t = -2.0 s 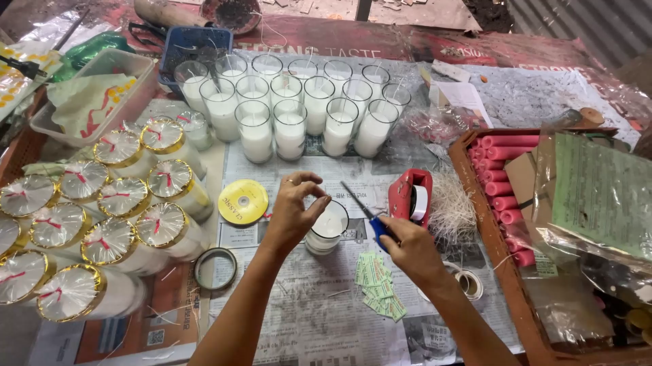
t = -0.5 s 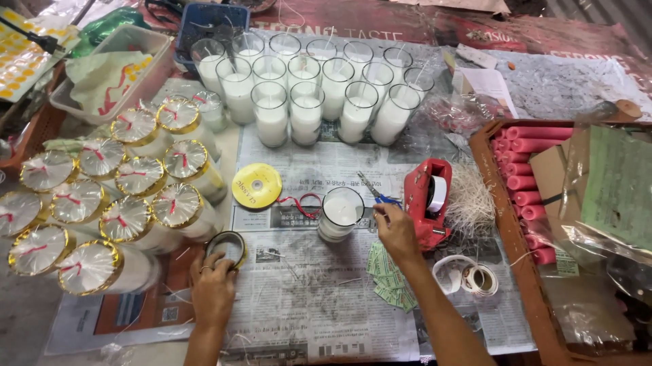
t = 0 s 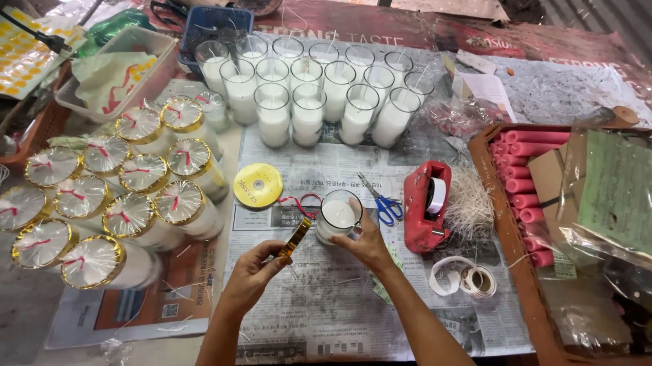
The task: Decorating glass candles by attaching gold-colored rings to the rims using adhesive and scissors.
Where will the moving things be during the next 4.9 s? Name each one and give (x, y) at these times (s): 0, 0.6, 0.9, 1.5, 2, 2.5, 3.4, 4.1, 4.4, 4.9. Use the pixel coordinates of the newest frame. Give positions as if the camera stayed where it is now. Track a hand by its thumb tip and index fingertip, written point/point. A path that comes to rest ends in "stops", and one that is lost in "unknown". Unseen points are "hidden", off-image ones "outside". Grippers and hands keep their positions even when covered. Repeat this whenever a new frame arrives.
roll of gold tape: (294, 240) (319, 261) (325, 270) (333, 270) (317, 253) (314, 253) (313, 256) (278, 225) (279, 217) (280, 215)
left hand: (287, 261)/(290, 252) (312, 275)/(322, 262) (317, 279)/(330, 266) (330, 279)/(341, 268) (333, 271)/(332, 264) (331, 270)/(327, 269) (333, 269)/(327, 269) (300, 241)/(283, 250) (300, 233)/(285, 239) (302, 232)/(287, 235)
right hand: (330, 237)/(350, 199) (348, 257)/(338, 245) (343, 267)/(335, 262) (348, 263)/(346, 264) (349, 258)/(341, 247) (344, 255)/(342, 252) (340, 261)/(336, 254) (373, 235)/(373, 235) stops

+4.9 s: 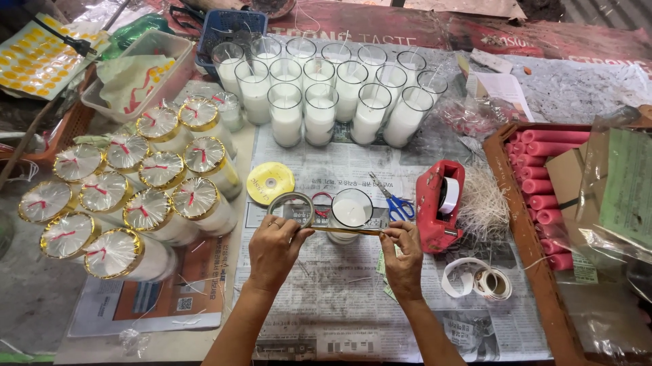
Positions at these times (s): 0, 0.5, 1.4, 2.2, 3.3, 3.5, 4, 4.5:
roll of gold tape: (291, 212) (293, 211) (294, 211) (296, 210) (297, 211) (297, 211) (296, 211) (301, 197)
left hand: (313, 229)/(298, 232) (313, 229)/(299, 233) (315, 230)/(301, 233) (315, 228)/(302, 232) (316, 231)/(304, 232) (316, 232)/(304, 234) (316, 230)/(303, 233) (319, 215)/(306, 218)
right hand: (383, 234)/(384, 234) (385, 234)/(385, 234) (385, 234)/(386, 235) (386, 232)/(387, 232) (376, 212)/(377, 211) (377, 209)/(380, 206) (350, 248)/(375, 204) (335, 234)/(368, 200)

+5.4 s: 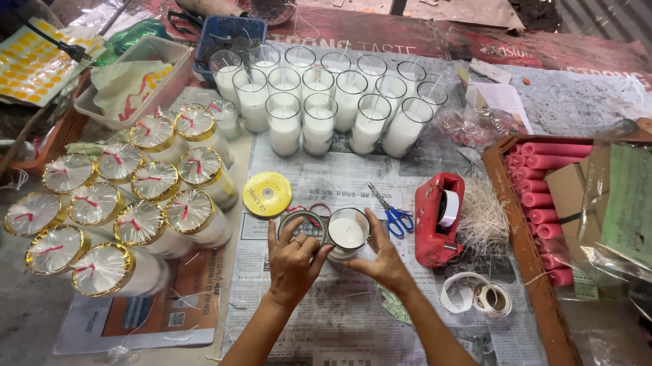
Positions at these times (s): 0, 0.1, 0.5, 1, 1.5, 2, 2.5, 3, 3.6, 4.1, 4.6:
roll of gold tape: (302, 230) (301, 230) (303, 222) (307, 206) (298, 225) (305, 242) (287, 212) (313, 207) (304, 225) (301, 235) (303, 201)
left hand: (332, 245)/(316, 251) (333, 246)/(316, 252) (325, 246)/(308, 248) (319, 232)/(310, 225) (323, 246)/(312, 245) (334, 253)/(324, 254) (300, 236)/(291, 232) (324, 229)/(315, 224) (329, 247)/(318, 248) (331, 257)/(320, 256) (316, 224)/(307, 220)
right hand: (344, 268)/(365, 209) (331, 264)/(368, 213) (327, 251)/(367, 217) (334, 266)/(358, 218) (346, 265)/(351, 208) (333, 260)/(366, 215) (331, 258)/(363, 220) (342, 268)/(353, 215) (343, 268)/(369, 220) (333, 261)/(360, 218) (335, 265)/(358, 219)

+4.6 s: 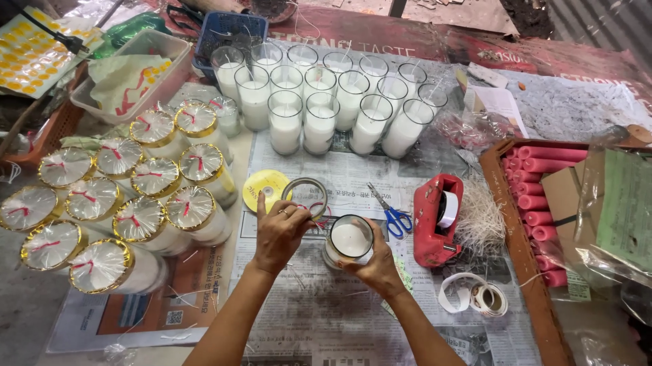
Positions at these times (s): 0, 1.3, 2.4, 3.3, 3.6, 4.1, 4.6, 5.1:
roll of gold tape: (305, 199) (304, 242) (305, 213) (294, 227) (291, 195) (312, 202) (308, 207) (295, 233)
white candle in a glass: (348, 242) (348, 238) (343, 242) (341, 238) (341, 243) (339, 242) (342, 238) (339, 230)
left hand: (318, 223)/(309, 218) (335, 254)/(325, 257) (322, 236)/(313, 233) (316, 254)/(299, 250) (303, 222)/(293, 216) (321, 224)/(313, 218) (320, 231)/(312, 226) (324, 245)/(313, 249)
right hand: (336, 264)/(359, 219) (331, 257)/(363, 216) (345, 266)/(350, 210) (323, 256)/(358, 217) (330, 262)/(354, 219) (337, 267)/(345, 216) (333, 268)/(366, 226) (323, 255)/(354, 210)

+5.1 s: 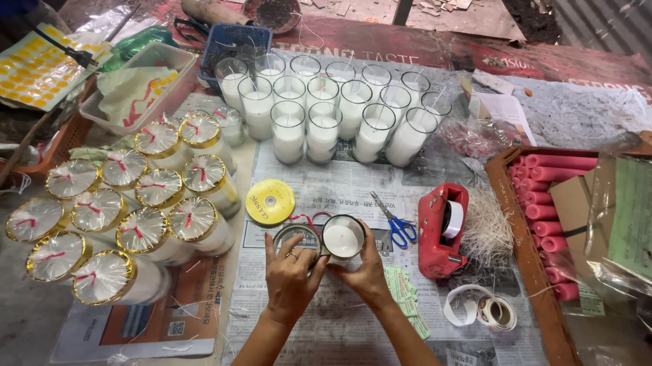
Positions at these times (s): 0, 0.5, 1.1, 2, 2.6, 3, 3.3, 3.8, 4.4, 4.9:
roll of gold tape: (297, 244) (270, 214) (311, 200) (300, 224) (293, 252) (285, 215) (303, 211) (307, 219) stops
white candle in a glass: (342, 241) (341, 245) (338, 251) (340, 248) (339, 250) stops
left hand: (327, 256)/(316, 260) (280, 241)/(273, 237) (317, 223)/(310, 216) (318, 252)/(311, 249) (322, 266)/(312, 271) (297, 242)/(287, 238) (312, 234)/(305, 229) (319, 241)/(311, 237) (317, 241)/(311, 239) (318, 244)/(310, 243)
right hand: (326, 266)/(357, 220) (326, 265)/(353, 225) (332, 273)/(346, 228) (340, 280)/(356, 227) (319, 269)/(357, 230) (320, 269)/(357, 231) (325, 272)/(357, 229) (333, 279)/(348, 228) (353, 278)/(356, 227) (402, 240)/(406, 225)

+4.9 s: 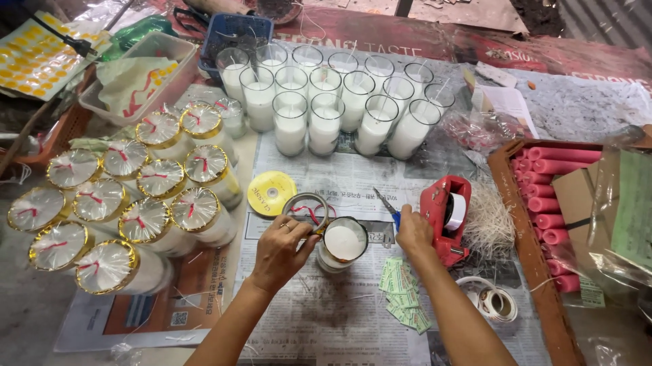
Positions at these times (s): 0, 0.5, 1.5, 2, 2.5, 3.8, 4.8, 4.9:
blue-handled scissors: (396, 215) (385, 216) (324, 239) (367, 175) (372, 219) (375, 225) stops
roll of gold tape: (306, 213) (304, 211) (294, 204) (261, 241) (259, 249) stops
white candle in a glass: (341, 244) (341, 244) (341, 244) (341, 244) (340, 243) (348, 224) stops
left hand: (318, 235)/(311, 234) (310, 235)/(312, 234) (309, 234)/(308, 233) (275, 259)/(273, 252) (336, 272)/(319, 226) (356, 257)/(317, 218) (346, 226)/(346, 224) (360, 245)/(350, 227)
right hand: (402, 232)/(406, 217) (399, 229)/(387, 206) (323, 223)/(318, 219) (377, 181)/(378, 170) (374, 236)/(379, 233) (458, 270)/(458, 266) (389, 239)/(383, 250) (382, 237)/(377, 249)

